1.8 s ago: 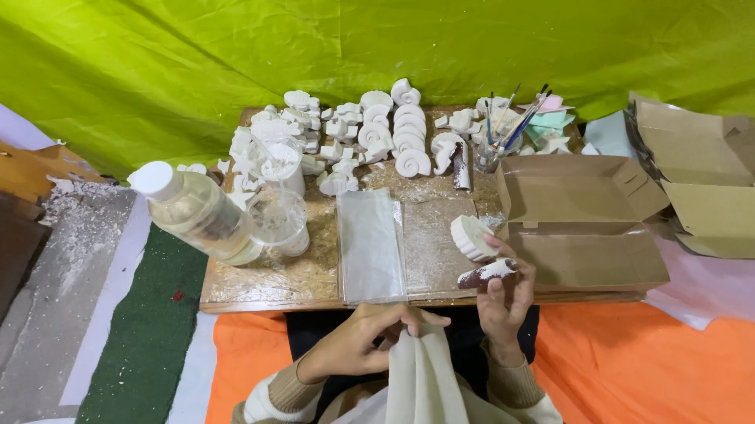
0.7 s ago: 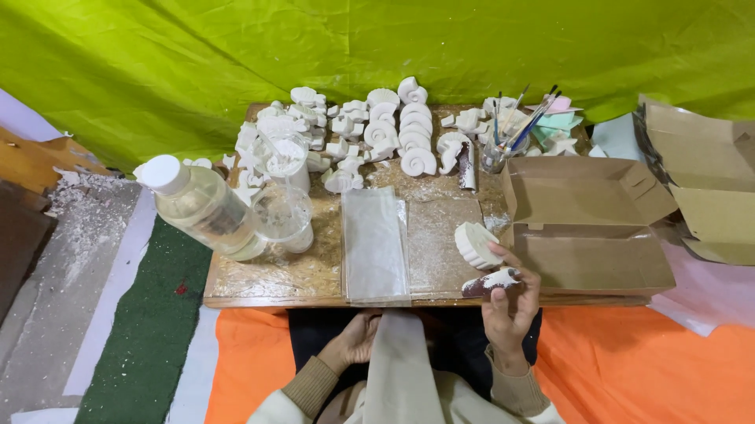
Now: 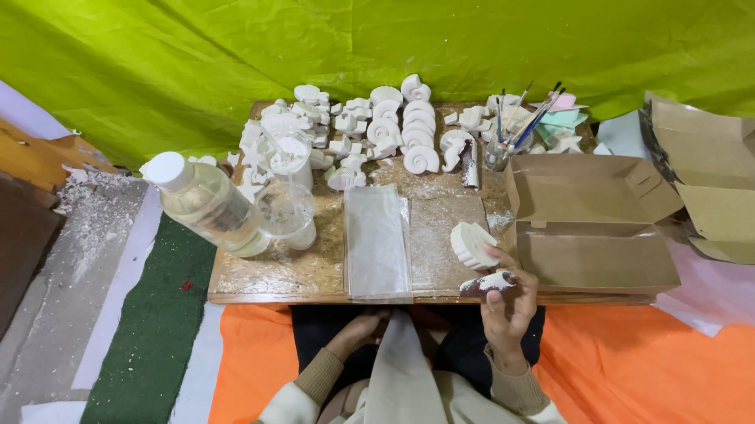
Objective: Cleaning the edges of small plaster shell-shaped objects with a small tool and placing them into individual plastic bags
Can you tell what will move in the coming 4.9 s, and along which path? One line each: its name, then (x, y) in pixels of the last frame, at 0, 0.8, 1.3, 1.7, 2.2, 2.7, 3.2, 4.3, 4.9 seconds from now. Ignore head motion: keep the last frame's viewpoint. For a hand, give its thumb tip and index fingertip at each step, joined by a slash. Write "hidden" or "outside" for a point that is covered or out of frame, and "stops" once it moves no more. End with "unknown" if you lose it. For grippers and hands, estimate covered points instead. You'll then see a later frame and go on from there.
white plaster scallop shell: (473, 245) (470, 247) (473, 247) (469, 247) (430, 255) (413, 253) (414, 257) (414, 260) (417, 268)
rolled maroon sandpaper piece: (488, 284) (485, 286) (489, 284) (485, 285) (453, 288) (456, 277) (447, 278) (443, 280) (437, 285)
left hand: (388, 311)/(393, 325) outside/(296, 400) outside/(263, 396) (376, 378)/(375, 384) (433, 275)/(427, 237) (414, 261)/(412, 234) (422, 271)/(412, 240) (419, 263)/(415, 251) (421, 274)/(419, 254)
right hand: (488, 291)/(503, 271) (486, 293)/(501, 272) (488, 293)/(503, 269) (487, 295)/(502, 270) (460, 292)/(468, 267) (450, 283)/(462, 256) (435, 289)/(439, 272) (442, 283)/(435, 285) (435, 294)/(432, 288)

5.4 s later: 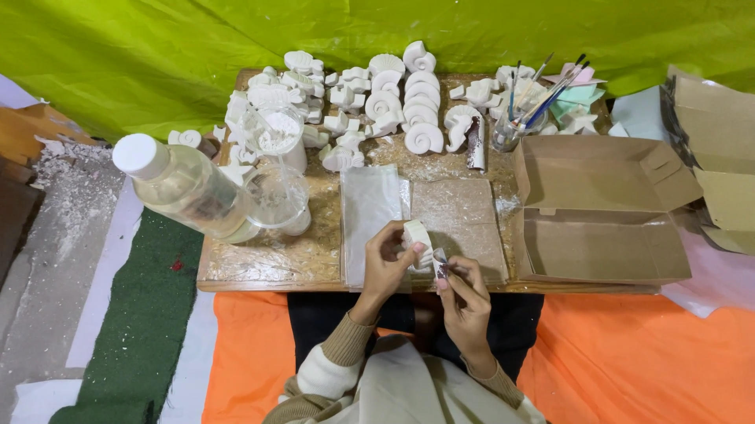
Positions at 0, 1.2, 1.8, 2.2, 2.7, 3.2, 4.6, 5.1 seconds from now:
white plaster scallop shell: (418, 245) (420, 245) (424, 247) stops
rolled maroon sandpaper piece: (440, 269) (439, 268) (444, 260) (445, 260) (448, 259) (450, 257) (451, 257) (471, 267)
left hand: (422, 248)/(419, 229) (424, 247)/(423, 229) (428, 255)/(426, 229) (432, 253)/(428, 228) (437, 258)/(434, 226) (440, 266)/(438, 229) (441, 268)/(440, 230) (432, 253)/(434, 225)
right hand: (437, 280)/(434, 275) (434, 280)/(433, 269) (439, 273)/(437, 264) (443, 270)/(438, 282) (447, 266)/(439, 268) (446, 264)/(440, 258) (450, 259)/(442, 275) (477, 260)/(456, 251)

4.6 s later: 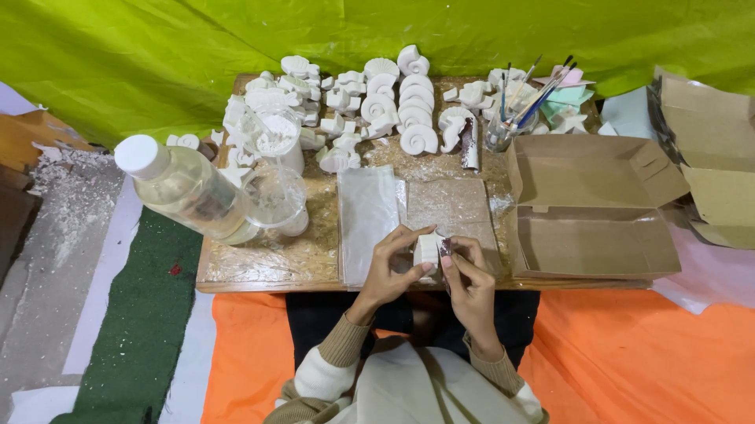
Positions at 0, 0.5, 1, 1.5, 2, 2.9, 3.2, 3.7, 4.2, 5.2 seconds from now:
rolled maroon sandpaper piece: (445, 256) (464, 264) (445, 279) (442, 277) (440, 279) (448, 281) (448, 279) (441, 264) (438, 266) (444, 265)
left hand: (435, 267)/(434, 229) (426, 252)/(428, 224) (421, 244)/(419, 229) (417, 239)/(417, 233) (416, 237)/(414, 238) (414, 238)/(414, 241) (414, 240)/(414, 241) (414, 238)/(415, 239) (410, 235)/(416, 235) (415, 238)/(418, 229)
right hand: (443, 258)/(436, 273) (470, 257)/(449, 249) (448, 284)/(444, 262) (443, 284)/(443, 259) (442, 283)/(445, 257) (456, 280)/(454, 254) (456, 277)/(453, 249) (442, 272)/(434, 262) (432, 275)/(426, 272) (434, 277)/(429, 276)

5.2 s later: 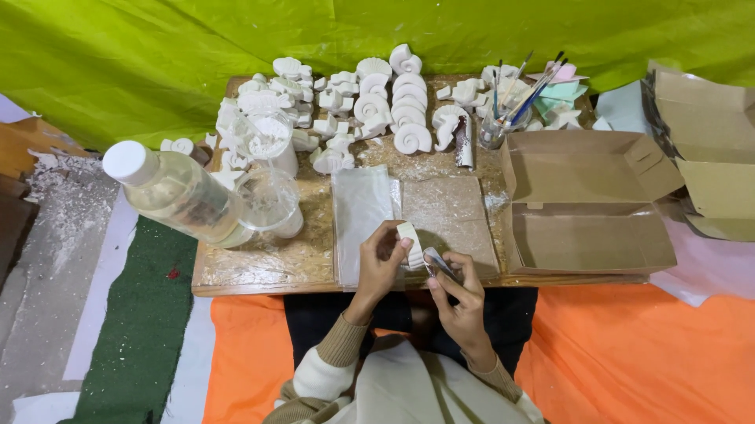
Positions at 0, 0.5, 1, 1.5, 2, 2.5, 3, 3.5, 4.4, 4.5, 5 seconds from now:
white plaster scallop shell: (409, 245) (407, 243) (411, 234) (412, 232) (413, 234) (415, 236) (417, 239) (413, 237) (429, 232) (429, 234) (432, 244)
rolled maroon sandpaper piece: (439, 265) (442, 261) (469, 242) (447, 224) stops
left hand: (411, 238)/(413, 229) (401, 232)/(411, 225) (420, 241)/(407, 218) (416, 236)/(396, 228) (424, 246)/(401, 227) (426, 247)/(407, 226) (432, 253)/(415, 220) (424, 246)/(409, 233) (417, 241)/(414, 214) (416, 240)/(412, 214) (413, 239)/(424, 226)
right hand: (430, 277)/(425, 276) (443, 269)/(436, 268) (475, 235)/(459, 236) (457, 229)/(458, 214) (453, 262)/(429, 231) (431, 269)/(407, 239) (429, 274)/(410, 241) (431, 258)/(421, 228) (436, 247)/(446, 222) (432, 250)/(446, 222) (424, 263)/(443, 223)

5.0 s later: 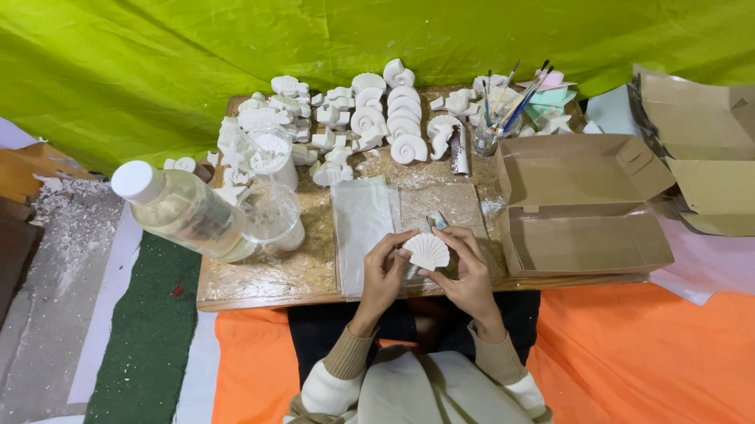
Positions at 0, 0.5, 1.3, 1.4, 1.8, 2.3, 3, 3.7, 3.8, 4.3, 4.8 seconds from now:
white plaster scallop shell: (426, 251) (424, 245) (423, 249) (425, 246) (431, 247) (428, 255) (423, 253) (438, 244) (438, 244) (440, 242) (452, 244)
left hand: (407, 247)/(417, 233) (412, 249)/(409, 233) (399, 238)/(407, 249) (400, 239)/(412, 238) (424, 254)/(414, 236) (430, 263)/(422, 244) (422, 260)/(417, 244) (387, 247)/(370, 219) (388, 250)/(367, 223) (371, 234)/(366, 222) (346, 228)/(357, 220)
right hand: (419, 270)/(436, 229) (416, 261)/(432, 226) (419, 264)/(431, 232) (420, 262)/(434, 229) (438, 255)/(440, 231) (445, 256)/(428, 240) (436, 256)/(431, 240) (451, 258)/(442, 224) (446, 260)/(441, 224) (455, 255)/(446, 225) (445, 257)/(462, 225)

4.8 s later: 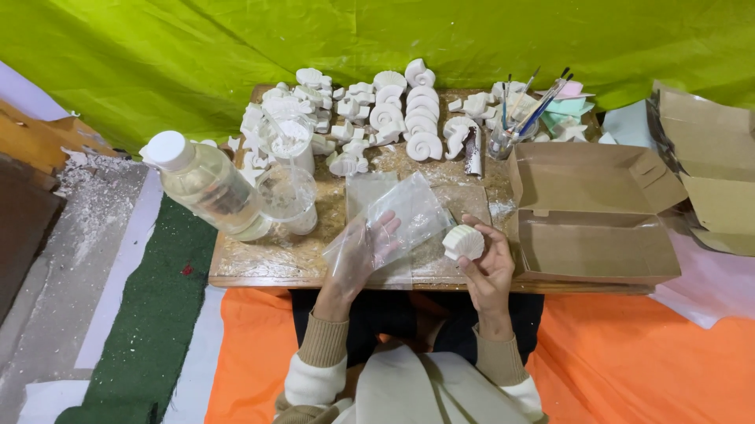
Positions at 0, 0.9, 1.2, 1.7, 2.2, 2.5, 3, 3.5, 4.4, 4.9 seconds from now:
white plaster scallop shell: (464, 243) (429, 266) (439, 260) (447, 267) (442, 264) (439, 263) (443, 255) (436, 260) (437, 268) (429, 263)
clear plastic bag: (388, 227) (383, 230) (376, 241) (380, 236) (382, 239) (387, 239) (394, 242) (400, 240) stops
left hand: (361, 221)/(372, 215) (340, 229)/(383, 230) (395, 251)/(385, 244) (396, 232)/(387, 234) (411, 236)/(397, 237) (421, 241)/(411, 243) (448, 260)/(425, 240) (432, 263)/(421, 247) (443, 267)/(442, 274) (427, 248)/(435, 245)
right hand: (456, 255)/(474, 225) (421, 274)/(417, 243) (431, 267)/(431, 235) (445, 272)/(449, 246) (443, 266)/(452, 247) (442, 264)/(449, 244) (456, 255)/(456, 234) (437, 282)/(462, 223) (430, 287)/(440, 249) (420, 279)/(435, 251)

